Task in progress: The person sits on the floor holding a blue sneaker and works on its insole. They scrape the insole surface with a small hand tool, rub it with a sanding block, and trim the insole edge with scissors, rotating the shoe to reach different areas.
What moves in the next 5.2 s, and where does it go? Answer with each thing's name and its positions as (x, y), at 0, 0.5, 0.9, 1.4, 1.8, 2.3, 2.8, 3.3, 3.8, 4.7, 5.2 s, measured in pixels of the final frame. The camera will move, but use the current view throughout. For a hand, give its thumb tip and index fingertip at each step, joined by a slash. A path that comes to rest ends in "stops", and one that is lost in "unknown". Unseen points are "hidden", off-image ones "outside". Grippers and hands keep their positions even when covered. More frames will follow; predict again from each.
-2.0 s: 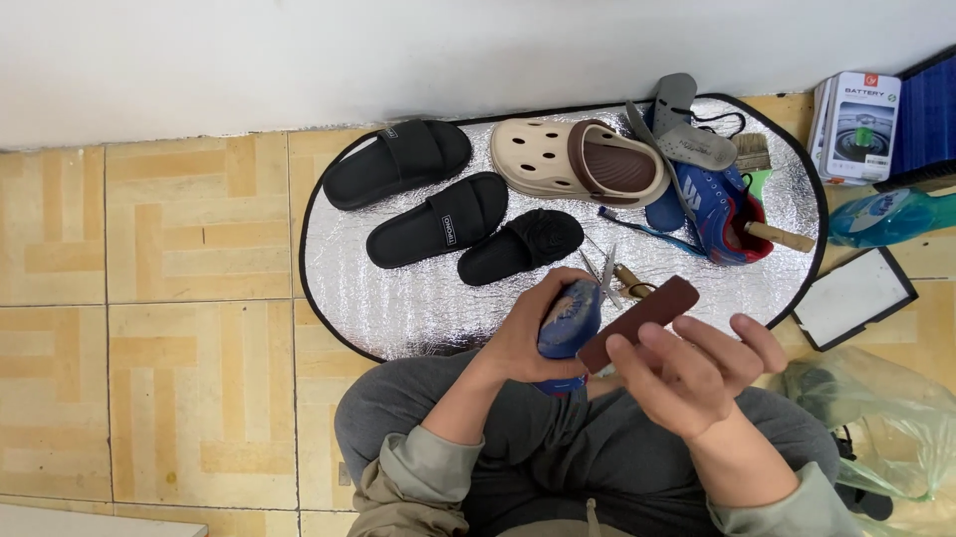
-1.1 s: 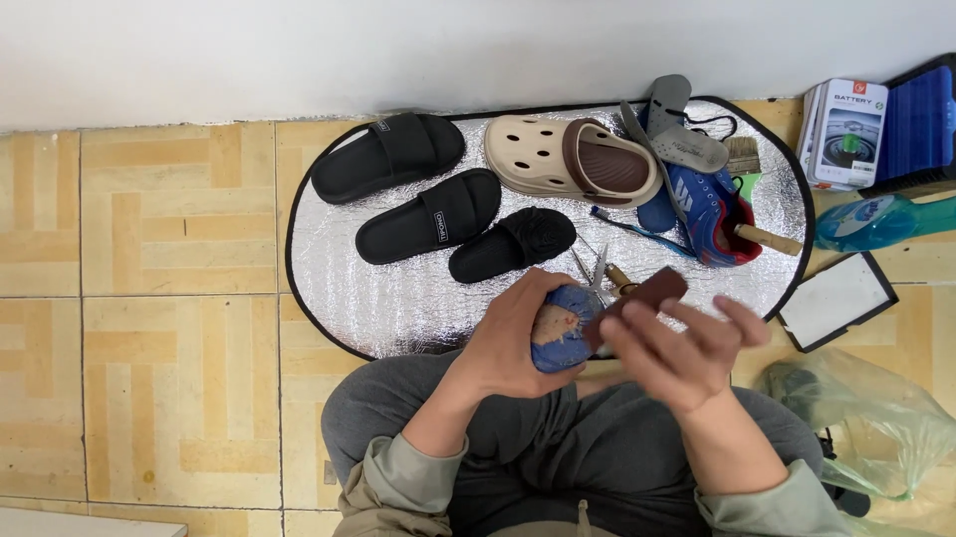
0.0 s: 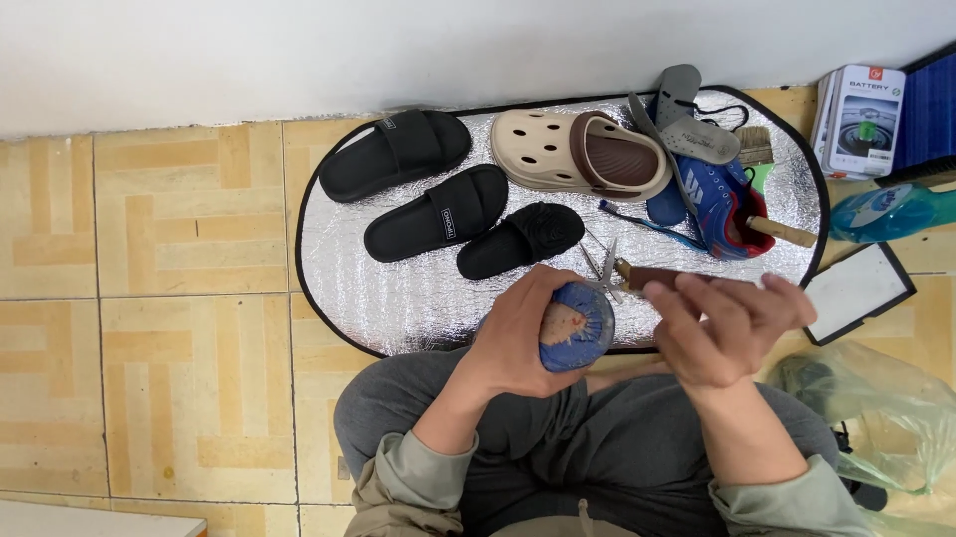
blue sneaker without outsole: (574, 325) (575, 331) (576, 334) (576, 334) (578, 334) (586, 334) (579, 339) (574, 351) (586, 342) (578, 362) (574, 356)
flat brown sanding block: (684, 283) (660, 327) (662, 304) (666, 307) (662, 338) (671, 329) (656, 334) (653, 325) (668, 317) (647, 299) (663, 288)
left hand: (587, 362)/(579, 280) (598, 371)/(589, 280) (591, 366)/(587, 285) (599, 365)/(585, 282) (594, 364)/(583, 283) (616, 367)/(591, 286) (609, 364)/(582, 287) (613, 365)/(576, 289) (614, 369)/(591, 290) (596, 404)/(605, 300) (590, 397)/(586, 292)
right hand: (656, 279)/(655, 288) (624, 347)/(611, 340) (617, 305)/(621, 311) (619, 308)/(624, 317) (629, 330)/(612, 349) (628, 323)/(619, 334) (610, 335)/(602, 343) (605, 327)/(598, 336) (628, 323)/(624, 330) (642, 305)/(612, 323) (678, 271)/(648, 288)

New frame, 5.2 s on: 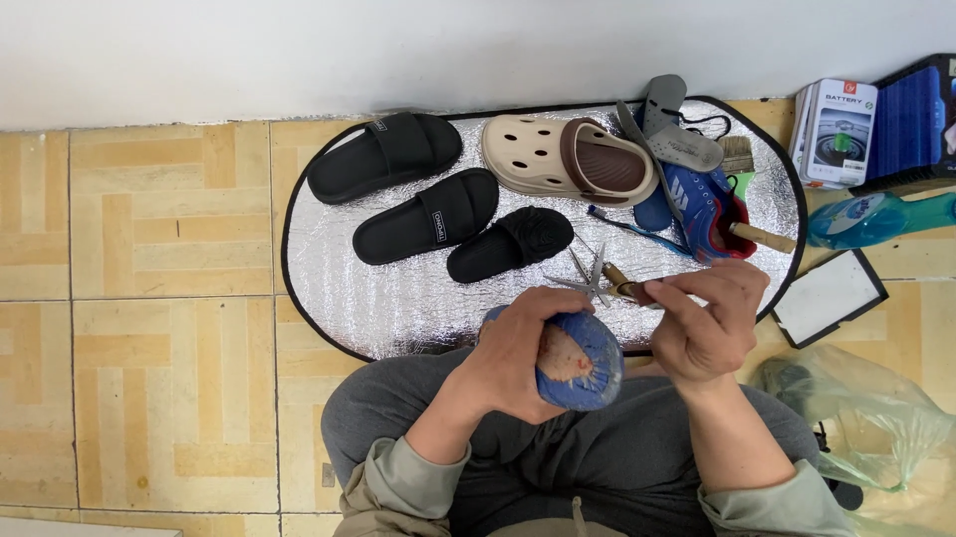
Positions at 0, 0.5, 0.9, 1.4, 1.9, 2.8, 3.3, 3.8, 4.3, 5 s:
blue sneaker without outsole: (571, 357) (569, 349) (582, 379) (579, 374) (571, 372) (573, 385) (573, 379) (571, 378) (573, 381) (582, 367)
flat brown sanding block: (657, 289) (635, 289) (629, 305) (622, 294) (610, 318) (638, 288) (678, 264) (633, 290) (634, 284) (661, 266)
left hand: (587, 398)/(583, 293) (538, 293)/(549, 258) (571, 297)/(590, 265) (598, 406)/(614, 306) (597, 399)/(603, 283) (587, 412)/(612, 300) (585, 407)/(608, 299) (583, 406)/(607, 299) (584, 407)/(608, 305) (599, 420)/(610, 290)
right hand: (672, 272)/(643, 289) (646, 281)/(626, 288) (627, 304)/(618, 307) (618, 294)/(606, 289) (621, 344)/(597, 324) (650, 315)/(620, 288) (687, 255)/(669, 256) (630, 300)/(627, 296) (629, 295)/(625, 288) (663, 264)/(654, 263)

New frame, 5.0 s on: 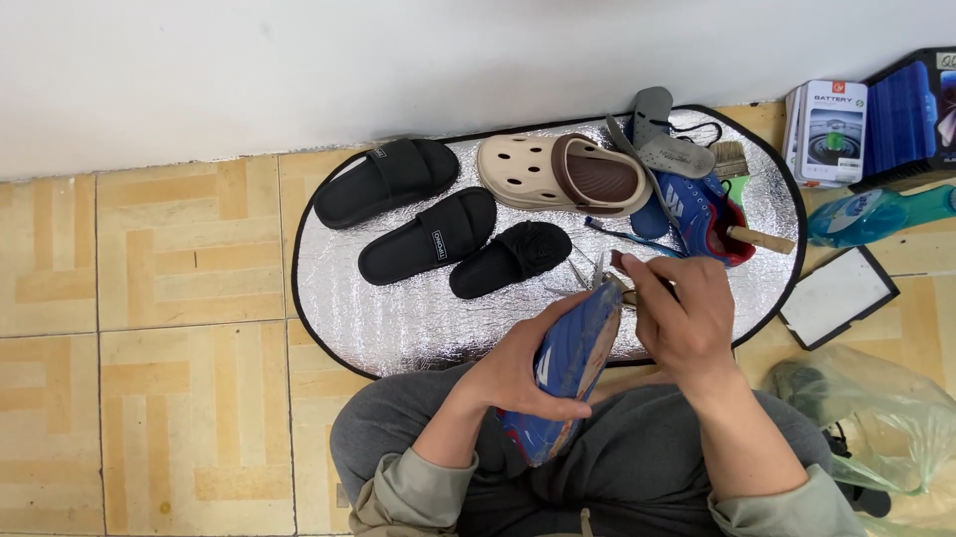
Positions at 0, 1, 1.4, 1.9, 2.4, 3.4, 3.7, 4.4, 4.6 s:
blue sneaker without outsole: (566, 370) (569, 366) (565, 358) (567, 356) (560, 356) (564, 339) (562, 340) (549, 332) (552, 338)
flat brown sanding block: (632, 267) (632, 253) (642, 257) (628, 260) (623, 275) (613, 289) (599, 299) (591, 321) (590, 301)
left hand: (584, 420)/(591, 294) (578, 419)/(585, 295) (571, 406)/(574, 284) (573, 399)/(576, 287) (563, 392)/(572, 292) (572, 383)/(571, 292) (572, 373)/(568, 289) (565, 337)/(568, 297) (567, 341)/(563, 301)
right hand: (634, 265)/(626, 264) (641, 259)/(623, 246) (646, 259)/(630, 248) (633, 261)/(617, 254) (622, 273)/(609, 262) (615, 283)/(601, 272) (592, 293)/(579, 283) (583, 318)/(580, 322) (588, 299)/(575, 290)

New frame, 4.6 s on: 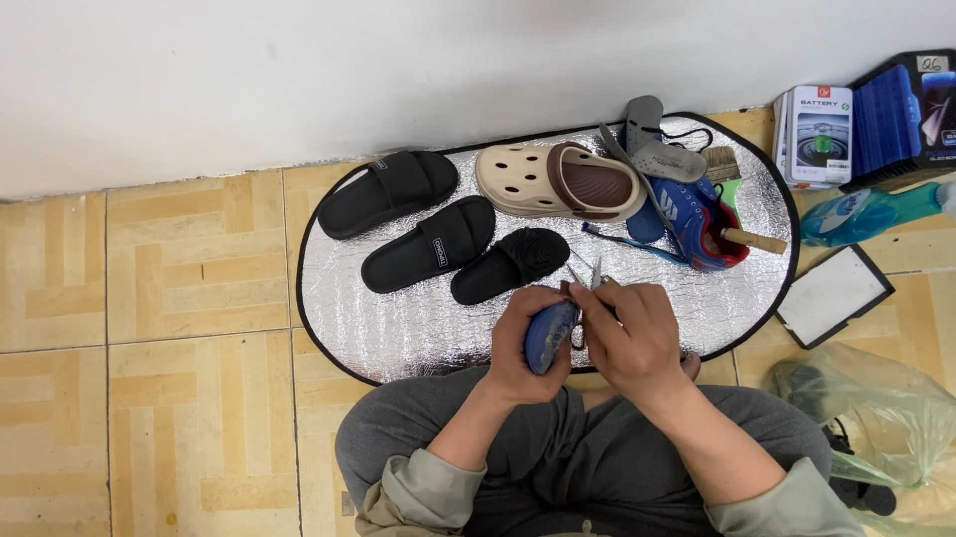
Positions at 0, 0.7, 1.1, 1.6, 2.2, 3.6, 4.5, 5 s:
blue sneaker without outsole: (550, 336) (544, 322) (542, 324) (540, 324) (533, 315) (535, 318) stops
flat brown sanding block: (586, 298) (593, 292) (585, 318) (579, 331) (568, 347) (556, 348) (592, 294) (590, 297)
left hand: (565, 339)/(560, 299) (561, 333)/(546, 301) (565, 336)/(550, 313) (563, 346)/(543, 328) (557, 344)/(536, 324) (560, 342)/(537, 319) stops
right hand: (583, 297)/(571, 288) (590, 297)/(576, 280) (577, 319)/(561, 302) (587, 338)/(581, 328) (576, 353)/(570, 337) (565, 356)/(554, 339) (599, 291)/(578, 282) (598, 295)/(575, 285)

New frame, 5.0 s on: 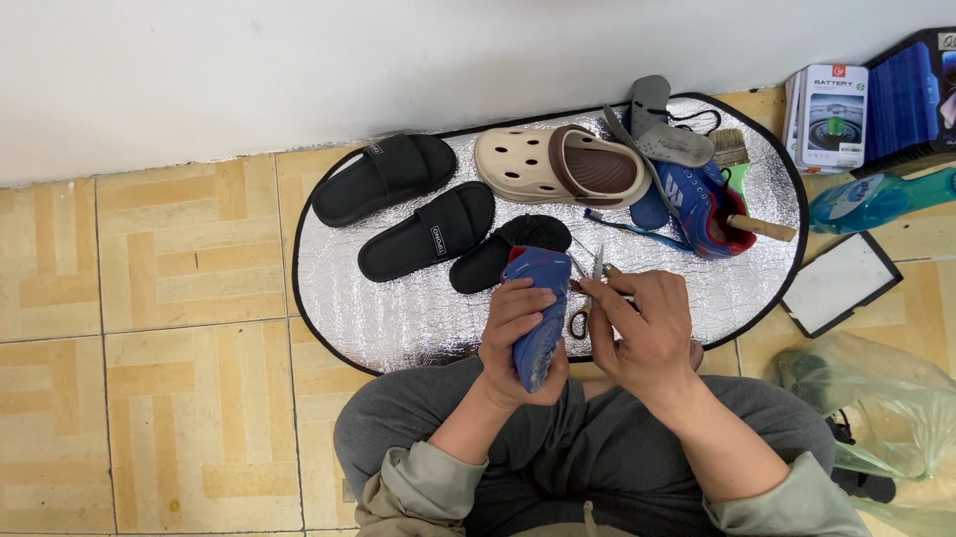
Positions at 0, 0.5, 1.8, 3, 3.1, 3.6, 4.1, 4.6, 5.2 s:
blue sneaker without outsole: (539, 318) (538, 316) (536, 317) (543, 327) (547, 328) (536, 309) (522, 310) (528, 316) (550, 369)
flat brown sanding block: (595, 291) (589, 296) (581, 294) (574, 328) (585, 289) (586, 341) (582, 324) (585, 288) (586, 313)
left hand: (560, 333)/(546, 316) (560, 332)/(545, 315) (559, 333)/(544, 316) (562, 337)/(556, 292) (566, 338)/(558, 296) (571, 344)/(557, 307) (554, 378)/(552, 319) (561, 373)/(549, 327) (541, 340)/(530, 298)
right hand: (603, 289)/(579, 278) (596, 294)/(573, 286) (591, 299)/(576, 287) (567, 327)/(544, 322) (585, 288)/(559, 279) (585, 348)/(563, 327) (597, 324)/(572, 316) (589, 289)/(567, 272) (600, 315)/(570, 307)

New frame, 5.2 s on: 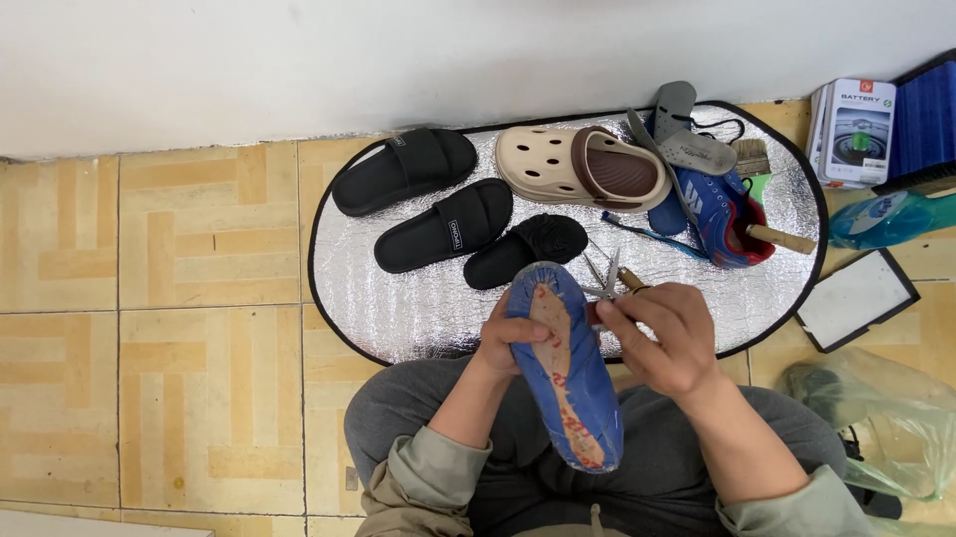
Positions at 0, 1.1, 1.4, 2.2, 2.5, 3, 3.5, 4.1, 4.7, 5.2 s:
blue sneaker without outsole: (565, 367) (552, 396) (555, 395) (563, 362) (566, 354) (560, 353) (564, 332) (592, 333) (583, 335) (584, 336)
flat brown sanding block: (609, 312) (614, 305) (612, 304) (610, 282) (612, 275) (632, 288) (588, 322) (682, 245) (595, 309) (604, 306)
left hand: (557, 338)/(548, 296) (556, 350)/(569, 307) (561, 351)/(570, 300) (580, 345)/(583, 301) (582, 343)/(580, 297) (576, 336)/(572, 292) (548, 270)/(563, 259) (615, 353)/(586, 284) (609, 351)/(588, 282) (606, 356)/(590, 290)
right hand: (623, 314)/(594, 305) (620, 299)/(593, 296) (619, 296)/(593, 295) (621, 285)/(595, 271) (617, 274)/(599, 261) (635, 280)/(628, 284) (580, 315)/(577, 320) (675, 243)/(664, 226) (597, 305)/(577, 299) (599, 310)/(581, 296)

